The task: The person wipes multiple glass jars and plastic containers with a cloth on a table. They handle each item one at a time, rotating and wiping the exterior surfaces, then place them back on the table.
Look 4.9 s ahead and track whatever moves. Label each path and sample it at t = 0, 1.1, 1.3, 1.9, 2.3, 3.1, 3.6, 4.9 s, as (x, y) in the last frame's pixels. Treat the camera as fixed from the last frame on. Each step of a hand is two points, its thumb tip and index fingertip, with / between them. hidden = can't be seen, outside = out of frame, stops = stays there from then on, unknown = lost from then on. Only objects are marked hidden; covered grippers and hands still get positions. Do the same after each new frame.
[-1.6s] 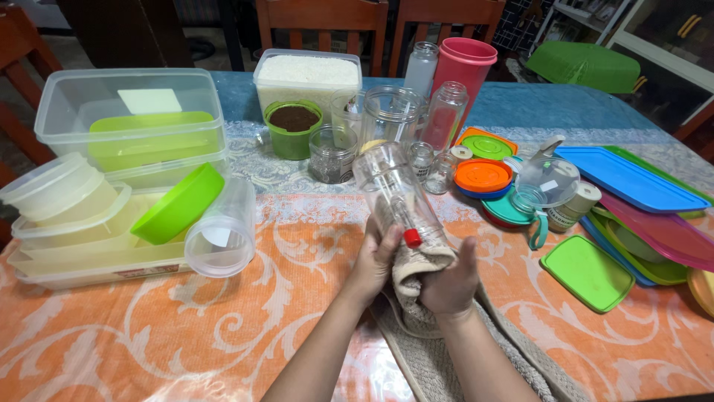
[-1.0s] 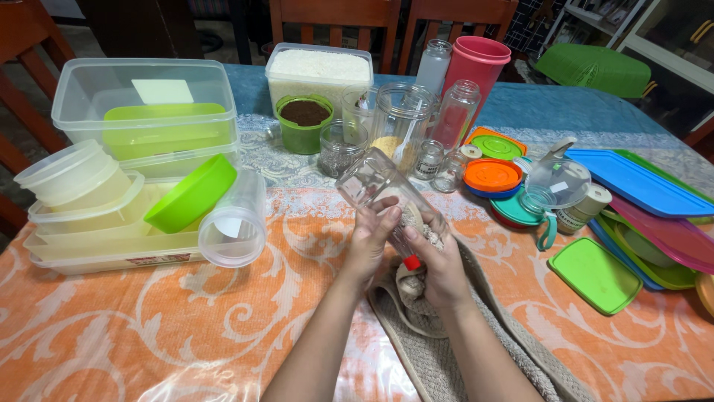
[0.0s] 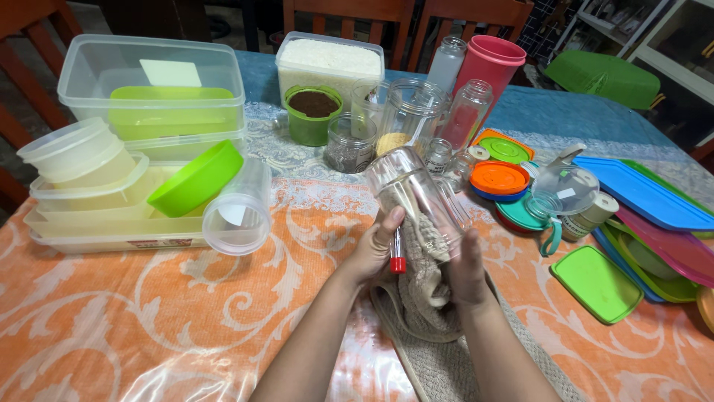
clear glass jug with red-capped spout: (416, 203) (400, 211) (396, 208) (371, 202) (391, 213) (370, 200) (382, 193) (368, 204)
beige towel: (437, 318) (445, 323) (452, 325) (449, 332) (452, 302) (434, 314) (425, 322) (416, 318)
left hand: (395, 208)/(418, 213) (392, 206)/(401, 199) (387, 202)/(401, 199) (354, 189)/(368, 187) (357, 189)/(401, 195) (345, 183)/(360, 184) (353, 189)/(367, 179) (318, 185)/(365, 178)
right hand: (477, 232)/(417, 198) (367, 289)/(400, 205) (366, 279)/(384, 204) (401, 276)/(394, 255) (471, 212)/(437, 196) (456, 239)/(421, 233) (346, 279)/(355, 243) (382, 253)/(374, 219)

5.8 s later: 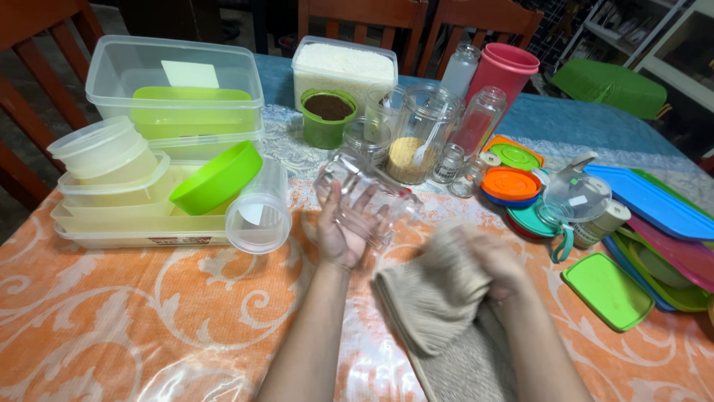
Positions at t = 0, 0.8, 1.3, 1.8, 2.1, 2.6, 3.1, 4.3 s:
clear glass jug with red-capped spout: (361, 201) (391, 203) (405, 199) (369, 183) (360, 177) (313, 159) stops
beige towel: (452, 313) (511, 296) (502, 295) (498, 299) (487, 297) (487, 297) (515, 301) (553, 307)
left hand: (334, 187)/(340, 173) (427, 227)/(400, 172) (436, 228)/(397, 171) (317, 197)/(358, 179) (312, 196)/(367, 184) (317, 212)/(346, 200) (321, 201)/(330, 199) (314, 183)/(316, 179)
right hand: (465, 231)/(454, 227) (421, 212)/(418, 207) (500, 223)/(498, 234) (473, 233)/(500, 179) (367, 206)/(383, 175) (308, 167)/(330, 131) (439, 256)/(429, 228) (403, 169)/(407, 149)

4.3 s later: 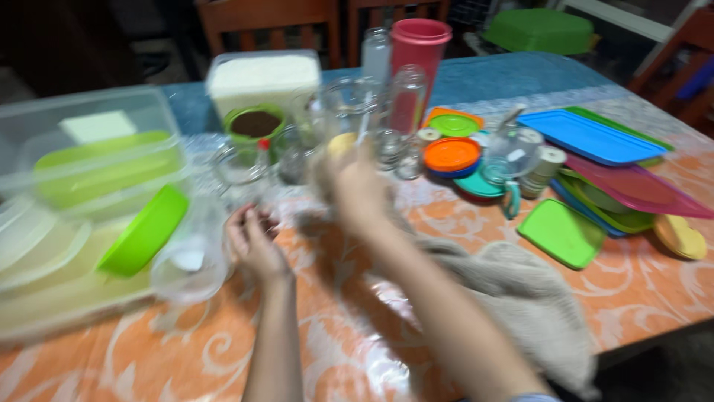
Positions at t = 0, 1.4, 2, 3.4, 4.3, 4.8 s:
beige towel: (491, 285) (583, 328) (629, 341) (507, 291) (615, 280) (542, 278)
left hand: (249, 213)/(251, 208) (384, 246)/(384, 238) (404, 251)/(408, 246) (482, 288)/(458, 255) (554, 288)/(541, 297) (518, 184)/(514, 171)
right hand: (335, 177)/(335, 155) (545, 260)/(543, 245) (618, 294)/(604, 256) (488, 250)/(476, 231) (675, 218)/(649, 208) (552, 234)/(551, 229)

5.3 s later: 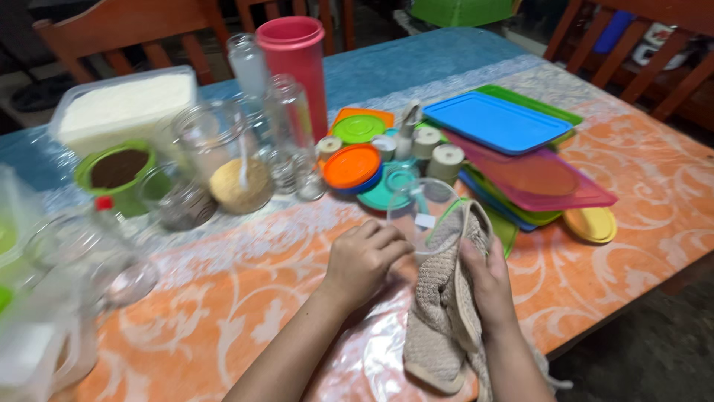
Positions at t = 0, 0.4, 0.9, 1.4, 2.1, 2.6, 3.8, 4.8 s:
beige towel: (448, 301) (396, 351) (376, 339) (375, 375) (363, 376) (370, 384) (373, 379) (363, 397)
clear round lid with white sticker: (424, 216) (324, 278) (245, 304) (247, 316) (255, 325) (228, 326) (231, 330) (216, 317)
left hand: (399, 254)/(406, 248) (251, 259)/(312, 238) (191, 290)/(241, 264) (199, 292)/(252, 263) (224, 284)/(273, 271) (188, 288)/(248, 265) (209, 312)/(238, 261) (202, 324)/(230, 269)
right hand: (468, 245)/(466, 231) (369, 277)/(377, 245) (366, 257)/(375, 233) (257, 322)/(251, 291) (262, 341)/(225, 337) (289, 300)/(270, 287) (277, 328)/(257, 314) (238, 359)/(230, 343)

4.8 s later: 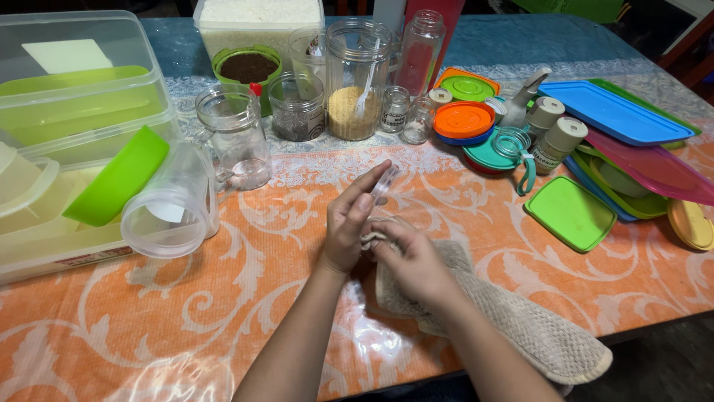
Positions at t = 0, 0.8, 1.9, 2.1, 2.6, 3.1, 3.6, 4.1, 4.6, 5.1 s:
beige towel: (485, 299) (457, 288) (467, 257) (461, 276) (478, 258) (514, 254) (486, 248) (524, 359) (414, 234) (483, 328)
clear round lid with white sticker: (379, 195) (370, 196) (380, 187) (401, 196) (320, 159) (285, 197) (289, 199) (286, 197) (286, 195) (285, 201)
left hand: (371, 196)/(387, 163) (339, 178)/(373, 156) (350, 178)/(360, 176) (382, 187)/(392, 175) (315, 161)/(317, 144) (301, 215)/(310, 202) (300, 204)/(303, 187) (296, 201)/(302, 185) (315, 214)/(306, 196) (315, 201)/(309, 182)
right hand: (372, 243)/(363, 230) (426, 195)/(424, 178) (488, 175)/(488, 152) (427, 183)/(412, 158) (515, 207)/(494, 183) (485, 211)/(466, 187) (391, 225)/(365, 191) (503, 367)/(487, 378) (371, 187)/(351, 166) (461, 372)/(443, 383)

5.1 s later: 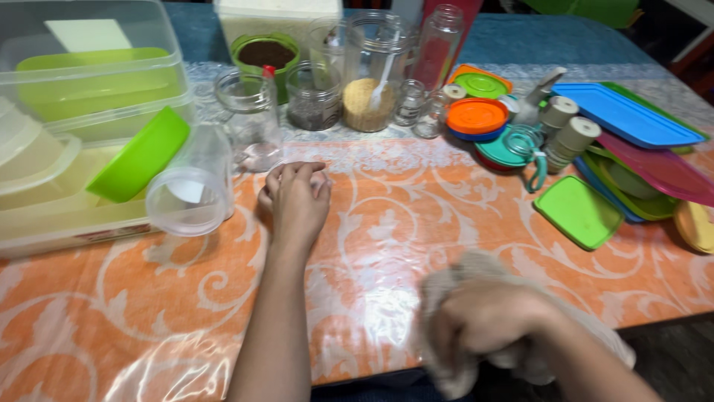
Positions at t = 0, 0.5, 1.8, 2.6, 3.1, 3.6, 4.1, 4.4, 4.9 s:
beige towel: (491, 313) (607, 274) (614, 269) (546, 272) (506, 272) (516, 274) (498, 270) (501, 273) (479, 255)
small bottle cap with teal strap: (525, 144) (525, 144) (556, 130) (469, 187) (408, 191) (409, 179) (393, 171) (391, 170) (311, 179)
left hand: (329, 185)/(324, 167) (368, 179)/(370, 168) (535, 139)/(539, 133) (444, 189)/(453, 196) (378, 152)/(419, 155) (398, 153)/(418, 151) (377, 149)/(402, 148) (414, 163)/(408, 151) (294, 151)/(286, 151)
right hand: (468, 353)/(449, 363) (623, 227)/(599, 200) (547, 212)/(556, 204) (507, 171)/(495, 162) (461, 204)/(461, 178) (418, 221)/(406, 202) (416, 213)/(401, 196) (413, 219)/(404, 203) (467, 191)/(466, 173)

